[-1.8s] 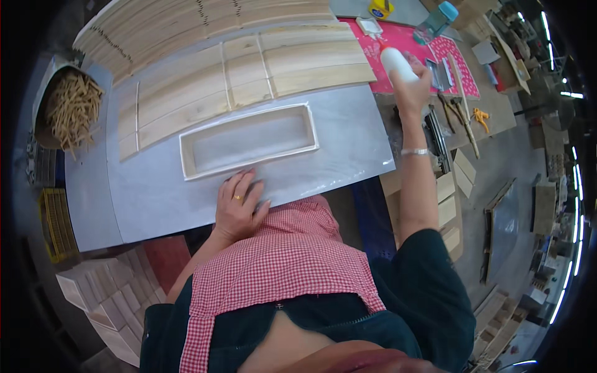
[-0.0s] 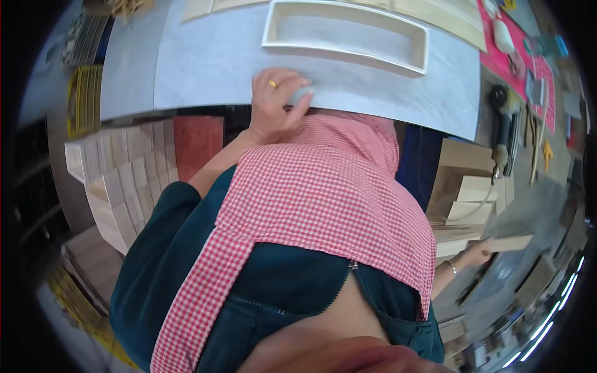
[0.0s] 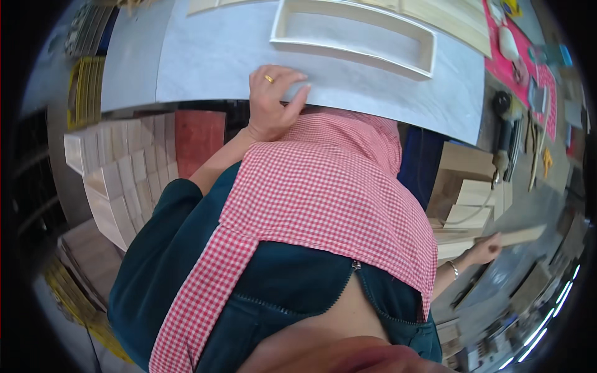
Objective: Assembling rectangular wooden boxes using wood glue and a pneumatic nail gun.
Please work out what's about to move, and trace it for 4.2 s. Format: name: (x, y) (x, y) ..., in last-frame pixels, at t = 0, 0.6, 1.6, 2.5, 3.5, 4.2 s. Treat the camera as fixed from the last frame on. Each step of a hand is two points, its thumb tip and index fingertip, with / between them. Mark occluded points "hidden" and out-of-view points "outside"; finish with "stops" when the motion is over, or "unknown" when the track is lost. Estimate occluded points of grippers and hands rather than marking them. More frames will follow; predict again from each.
wide wooden panel: (515, 237) (343, 27) (349, 33) (357, 38) (351, 51) (351, 51)
left hand: (303, 90)/(305, 73) (282, 50)/(275, 38) (277, 46)/(272, 39) (271, 48)/(268, 41) (212, 63)/(214, 63) (199, 56)/(204, 63)
right hand: (496, 228)/(500, 231) (405, 62)/(396, 22) (410, 49)/(415, 40) (435, 86)/(435, 84) (523, 118)/(525, 117) (534, 142)/(536, 149)

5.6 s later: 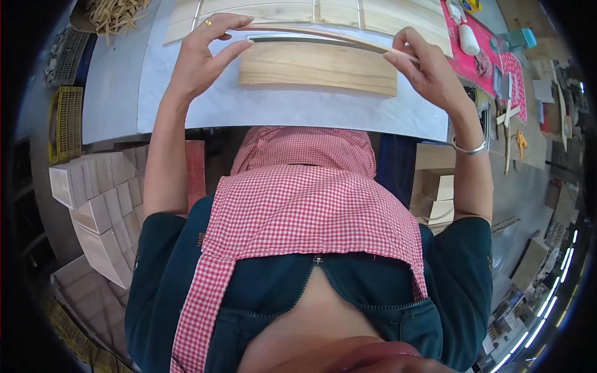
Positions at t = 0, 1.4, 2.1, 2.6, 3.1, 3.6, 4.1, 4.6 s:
wide wooden panel: (318, 66) (318, 66) (318, 66) (318, 66) (318, 67) (319, 67) (319, 67) (330, 64)
thin wooden strip: (322, 34) (317, 29) (317, 29) (316, 32) (316, 36) (327, 36) (333, 36) (349, 38)
left hand: (246, 39)/(250, 23) (253, 32)/(254, 24) (249, 31)/(250, 24) (253, 28)/(251, 27) (251, 34)/(249, 33) (241, 39)/(239, 41) (236, 41)/(234, 42) (293, 48)/(290, 17)
right hand: (392, 57)/(401, 54) (395, 51)/(394, 46) (394, 45)/(392, 41) (398, 47)/(399, 46) (398, 50)/(400, 50) (400, 64)/(399, 63) (396, 64)/(396, 63) (394, 66)/(395, 61)

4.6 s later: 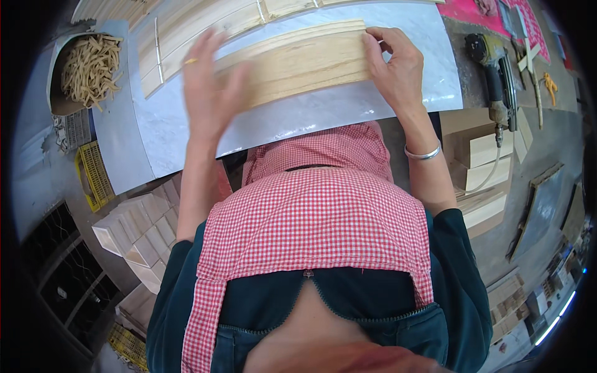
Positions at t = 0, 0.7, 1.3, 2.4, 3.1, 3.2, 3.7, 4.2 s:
thin wooden strip: (287, 38) (281, 40) (281, 38) (279, 38) (278, 36) (279, 36) (281, 36) (274, 41)
left hand: (247, 67)/(228, 38) (339, 87)/(342, 30) (338, 85)/(340, 35) (340, 84)/(340, 31) (340, 81)/(336, 28) (341, 82)/(336, 30) (308, 71)/(293, 30) (219, 122)/(208, 117)
right hand: (368, 39)/(368, 32) (365, 44)/(362, 33) (366, 45)/(364, 34) (367, 38)/(366, 36) (378, 82)/(376, 76) stops

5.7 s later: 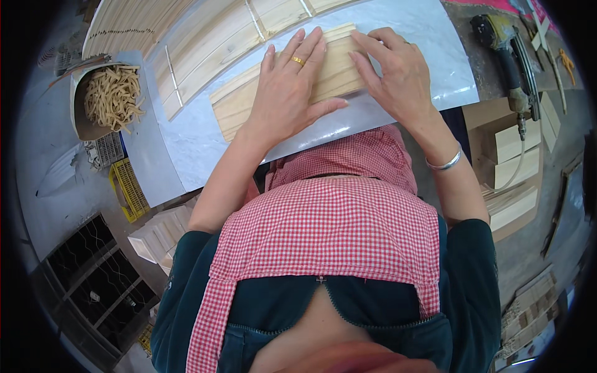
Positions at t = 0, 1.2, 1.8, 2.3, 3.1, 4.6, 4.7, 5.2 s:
rectangular wooden box frame: (291, 118) (291, 118) (291, 118) (291, 118) (291, 118) (291, 118) (291, 118) (308, 107)
thin wooden strip: (278, 57) (285, 57) (278, 59) (259, 66) (241, 78) (278, 60) (278, 60) hidden
pneumatic nail gun: (504, 53) (504, 53) (504, 53) (504, 53) (504, 53) (504, 53) (504, 53) (510, 33)
left hand: (344, 105)/(328, 43) (346, 95)/(337, 43) (350, 92)/(336, 33) (347, 92)/(331, 51) (349, 96)/(332, 49) (238, 146)/(225, 138) (237, 148)/(223, 141) (348, 99)/(331, 68)
right hand: (360, 53)/(358, 38) (358, 58)/(360, 35) (480, 63)/(498, 49) (429, 74)/(428, 62) (393, 82)/(389, 78) (433, 64)/(439, 46) (445, 61)/(454, 39) (509, 57)/(523, 53)

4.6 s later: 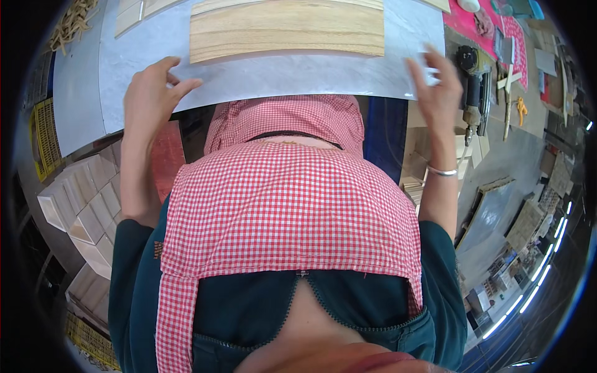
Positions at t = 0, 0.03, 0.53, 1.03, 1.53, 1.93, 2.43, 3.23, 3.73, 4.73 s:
rectangular wooden box frame: (287, 56) (287, 56) (295, 55) (297, 55) (298, 57) (297, 57) (329, 59) (336, 62) (270, 39) (278, 65)
wide wooden panel: (287, 31) (287, 31) (291, 29) (295, 30) (296, 32) (294, 31) (320, 31) (331, 31) (316, 17) (281, 38)
thin wooden strip: (280, 1) (280, 1) hidden hidden hidden hidden hidden hidden hidden (258, 8)
pneumatic nail gun: (473, 75) (473, 75) (483, 71) (454, 92) (449, 86) (451, 80) (439, 80) (443, 69) (346, 61) (345, 64)
left hand: (191, 79)/(177, 68) (188, 82)/(173, 70) (346, 62)/(340, 29) (350, 61)/(347, 29) (354, 59)/(352, 28) (331, 77)/(329, 30) (287, 61)/(278, 31) (281, 66)/(274, 35) (262, 69)/(259, 39) (219, 98)/(198, 62)
right hand: (421, 65)/(434, 55) (430, 67)/(446, 56) (474, 86)/(487, 89) (439, 112)/(446, 109) (431, 110)/(438, 113) (435, 104)/(446, 102) (422, 107)/(432, 103) (417, 100)/(430, 95) (327, 104)/(347, 84) (330, 110)/(349, 94)

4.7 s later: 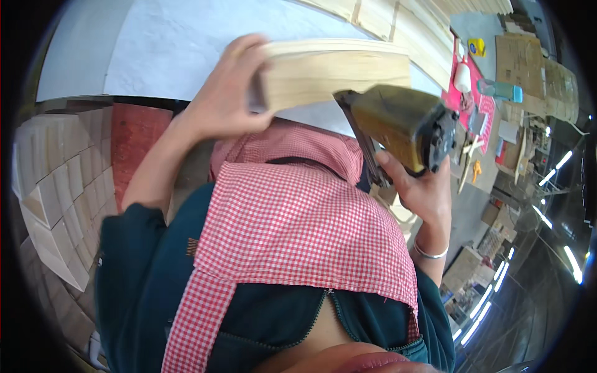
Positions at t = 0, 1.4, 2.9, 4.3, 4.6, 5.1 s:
rectangular wooden box frame: (322, 98) (277, 78) (285, 84) (291, 84) (277, 79) (306, 87)
wide wooden panel: (334, 76) (308, 57) (319, 62) (324, 62) (312, 56) (307, 48)
thin wooden strip: (336, 45) (278, 70) (292, 77) (298, 77) (287, 71) (316, 76)
pneumatic nail gun: (401, 126) (393, 116) (402, 114) (392, 130) (406, 131) (432, 158)
left hand: (264, 106)/(268, 64) outside/(189, 6) outside (145, 31)/(152, 32) outside (311, 72)/(320, 32)
right hand: (381, 154)/(393, 146) (380, 150)/(394, 126) (389, 139)/(398, 124) (372, 166)/(392, 138) (384, 161)/(401, 137) (414, 175)/(424, 166)

